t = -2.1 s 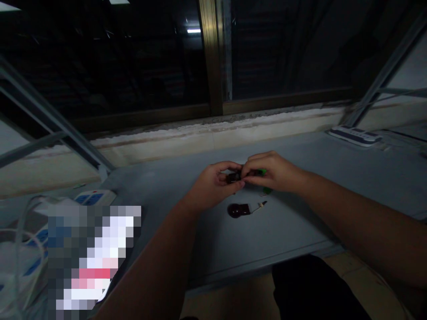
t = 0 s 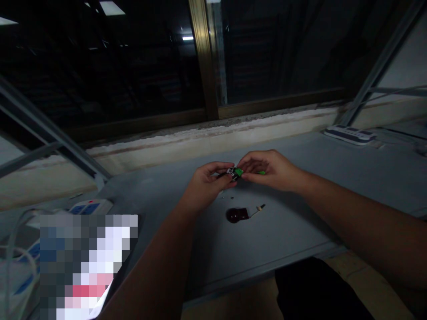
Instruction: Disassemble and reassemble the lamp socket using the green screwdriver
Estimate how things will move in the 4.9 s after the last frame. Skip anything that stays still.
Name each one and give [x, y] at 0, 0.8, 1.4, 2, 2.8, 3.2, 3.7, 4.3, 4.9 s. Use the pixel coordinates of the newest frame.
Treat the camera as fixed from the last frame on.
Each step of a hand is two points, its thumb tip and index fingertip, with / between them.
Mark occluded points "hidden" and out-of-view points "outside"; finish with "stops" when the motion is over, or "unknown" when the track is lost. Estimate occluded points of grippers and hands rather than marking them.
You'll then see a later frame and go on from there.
dark brown housing half with contacts: [228, 173] [229, 173] [227, 175] [229, 174] [211, 166] [225, 168] [229, 173] [215, 164] [212, 161]
small green plastic piece: [238, 172] [238, 173] [238, 173] [236, 171] [228, 166] [224, 163] [231, 166] hidden hidden
left hand: [238, 175]/[234, 167] [239, 178]/[234, 166] [238, 180]/[233, 168] [239, 181]/[231, 171] [217, 156]/[209, 159] [230, 170]/[220, 165] [235, 173]/[224, 171] [208, 164]/[207, 154] [208, 163]/[205, 158]
right hand: [241, 179]/[238, 172] [242, 176]/[239, 173] [242, 180]/[236, 172] [239, 178]/[237, 169] [236, 189]/[226, 181] [238, 172]/[234, 164] [238, 174]/[233, 167] [235, 200]/[232, 202] [233, 197]/[223, 190]

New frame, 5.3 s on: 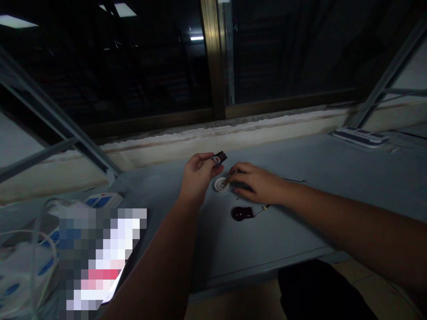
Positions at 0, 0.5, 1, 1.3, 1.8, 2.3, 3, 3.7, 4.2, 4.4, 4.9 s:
dark brown housing half with contacts: [219, 158] [221, 159] [224, 162] [231, 165] [240, 171] [239, 177] [226, 169] [230, 179] [234, 181] [241, 175] [238, 172]
dark brown housing cover half: [242, 213] [242, 213] [242, 213] [242, 213] [242, 213] [242, 213] [244, 212] [241, 178] [241, 179] [246, 173] [239, 170]
thin switch pin with spring: [263, 208] [264, 208] [265, 208] [249, 186] [246, 167] [245, 173] [229, 166] hidden hidden hidden hidden
left hand: [216, 160]/[213, 156] [218, 160]/[216, 154] [224, 161]/[222, 156] [231, 165]/[229, 159] [242, 171]/[239, 166] [240, 176]/[239, 171] [226, 167]/[226, 164] [234, 160]/[238, 170] [241, 170]/[243, 173] [244, 177]/[243, 170] [245, 182]/[240, 166]
right hand: [237, 190]/[226, 183] [249, 229]/[238, 212] [273, 212]/[266, 211] [255, 191]/[252, 191] [251, 169]/[251, 169] [251, 175]/[252, 178] [245, 224]/[235, 216] [242, 186]/[234, 176] [244, 185]/[236, 178] [244, 184]/[238, 166] [247, 175]/[245, 170]

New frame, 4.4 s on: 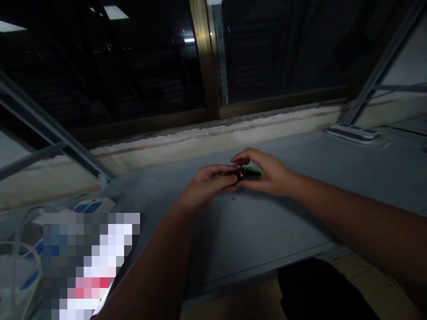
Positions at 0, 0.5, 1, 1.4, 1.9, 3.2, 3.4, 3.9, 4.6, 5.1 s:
dark brown housing half with contacts: [236, 176] [232, 173] [227, 170] [196, 154] [194, 160] [220, 170] [225, 170] [227, 172] [206, 154] [215, 160]
dark brown housing cover half: [240, 173] [233, 170] [228, 167] [197, 152] [194, 158] [222, 167] [227, 169] [229, 170] [208, 151] [217, 158]
white round lamp socket: [217, 186] [217, 186] [217, 186] [217, 186] [217, 186] [217, 186] [217, 186] [216, 186] [215, 186] [246, 148]
tiny dark screw: [234, 199] [234, 199] [234, 199] hidden hidden [239, 173] [241, 168] [236, 168] hidden hidden
left hand: [239, 177]/[237, 170] [239, 183]/[235, 167] [238, 175]/[232, 155] [200, 153]/[195, 156] [205, 157]/[195, 149] [221, 171]/[216, 157] [231, 178]/[228, 157] [235, 184]/[229, 167] [212, 161]/[199, 149] [223, 168]/[212, 153]
right hand: [239, 185]/[232, 167] [242, 175]/[240, 170] [240, 176]/[238, 171] [231, 197]/[225, 192] [226, 200]/[226, 201] [240, 179]/[240, 179] [240, 174]/[242, 168] [237, 174]/[237, 170] [224, 197]/[216, 185] [244, 158]/[253, 139]

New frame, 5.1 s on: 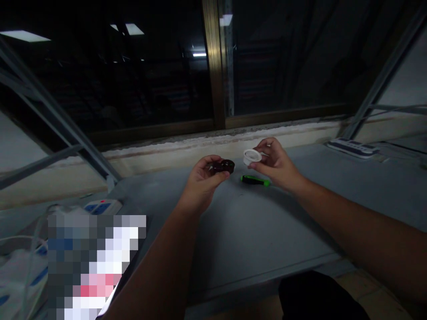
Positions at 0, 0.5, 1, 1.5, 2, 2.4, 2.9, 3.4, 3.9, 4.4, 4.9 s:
green and black screwdriver: [260, 181] [260, 181] [260, 181] [260, 181] [260, 181] [262, 178] [299, 139] [288, 153] [289, 155] [279, 169] [285, 167]
dark brown housing half with contacts: [223, 167] [232, 174] [234, 174] [226, 165] [227, 175] [215, 174] [221, 183] [225, 185] stops
dark brown housing cover half: [225, 165] [234, 172] [235, 172] [226, 163] [226, 173] [214, 175] [220, 184] [223, 186] stops
white round lamp socket: [252, 157] [243, 164] [242, 166] [237, 165] [235, 179] [221, 172] [227, 180] [230, 183] stops
thin switch pin with spring: hidden hidden hidden [223, 154] [231, 161] hidden hidden hidden hidden hidden hidden
left hand: [231, 175]/[219, 160] [241, 183]/[236, 168] [242, 183]/[235, 168] [235, 170]/[231, 162] [247, 177]/[235, 171] [221, 161]/[224, 162] [229, 168]/[232, 166] [234, 171]/[237, 168] stops
right hand: [250, 166]/[259, 149] [246, 167]/[246, 170] [243, 171]/[243, 172] [244, 175]/[235, 169] [242, 181]/[244, 185] [262, 185]/[256, 178] [279, 159]/[338, 104] [268, 175]/[302, 142] [263, 179]/[310, 140] [285, 194]/[295, 173] [265, 199]/[275, 166]

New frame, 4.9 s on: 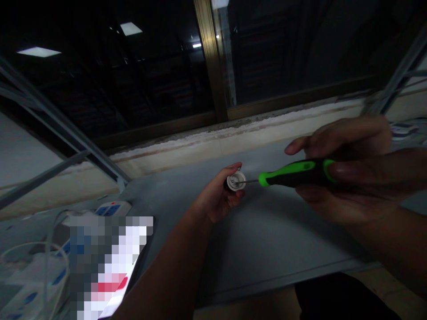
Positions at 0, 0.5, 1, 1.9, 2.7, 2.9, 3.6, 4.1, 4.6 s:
green and black screwdriver: hidden [290, 171] [281, 172] [276, 167] [253, 161] [255, 162] [255, 165] [258, 177] [259, 178]
dark brown housing half with contacts: [228, 185] [227, 184] [226, 184] [227, 180] [196, 161] [194, 161] [194, 164] [202, 167] [200, 167]
dark brown housing cover half: [227, 186] [226, 185] [225, 185] [225, 182] [194, 161] [193, 161] [192, 165] [199, 167] [197, 167]
white round lamp socket: [236, 180] [235, 180] [233, 179] [234, 179] [207, 164] [206, 164] [205, 165] [212, 170] [210, 170]
left hand: [236, 169]/[241, 164] [235, 168]/[240, 163] [234, 168]/[237, 162] [234, 165]/[236, 170] [213, 158]/[201, 155] [211, 159]/[199, 154] [216, 162]/[197, 159] [223, 168]/[206, 163] [222, 170]/[204, 163]
right hand: [270, 203]/[280, 163] [322, 190]/[347, 165] [312, 188]/[323, 163] [293, 181]/[324, 158] [258, 159]/[260, 160] [254, 171]/[257, 164] [249, 173]/[255, 167] [247, 170]/[249, 180] [247, 178]/[256, 182]

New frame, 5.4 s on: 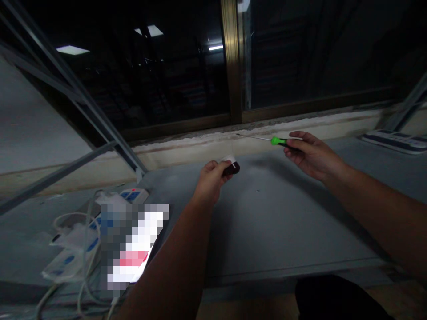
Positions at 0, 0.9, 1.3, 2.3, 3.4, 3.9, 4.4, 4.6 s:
green and black screwdriver: [279, 141] [305, 149] [308, 151] [300, 164] [298, 162] [299, 161] [299, 160] [305, 159]
white round lamp socket: [231, 161] [258, 194] [258, 195] [257, 195] [255, 194] [258, 198] stops
left hand: [231, 161]/[220, 167] [274, 208]/[269, 195] [278, 212]/[265, 200] [277, 213]/[265, 199] [274, 211]/[262, 200] [277, 213]/[264, 201] stops
right hand: [286, 143]/[291, 136] [305, 148]/[328, 121] [306, 155]/[335, 126] [304, 175]/[333, 146] [307, 163]/[323, 146] [316, 166]/[323, 145] [311, 166]/[328, 144] [308, 169]/[339, 149]

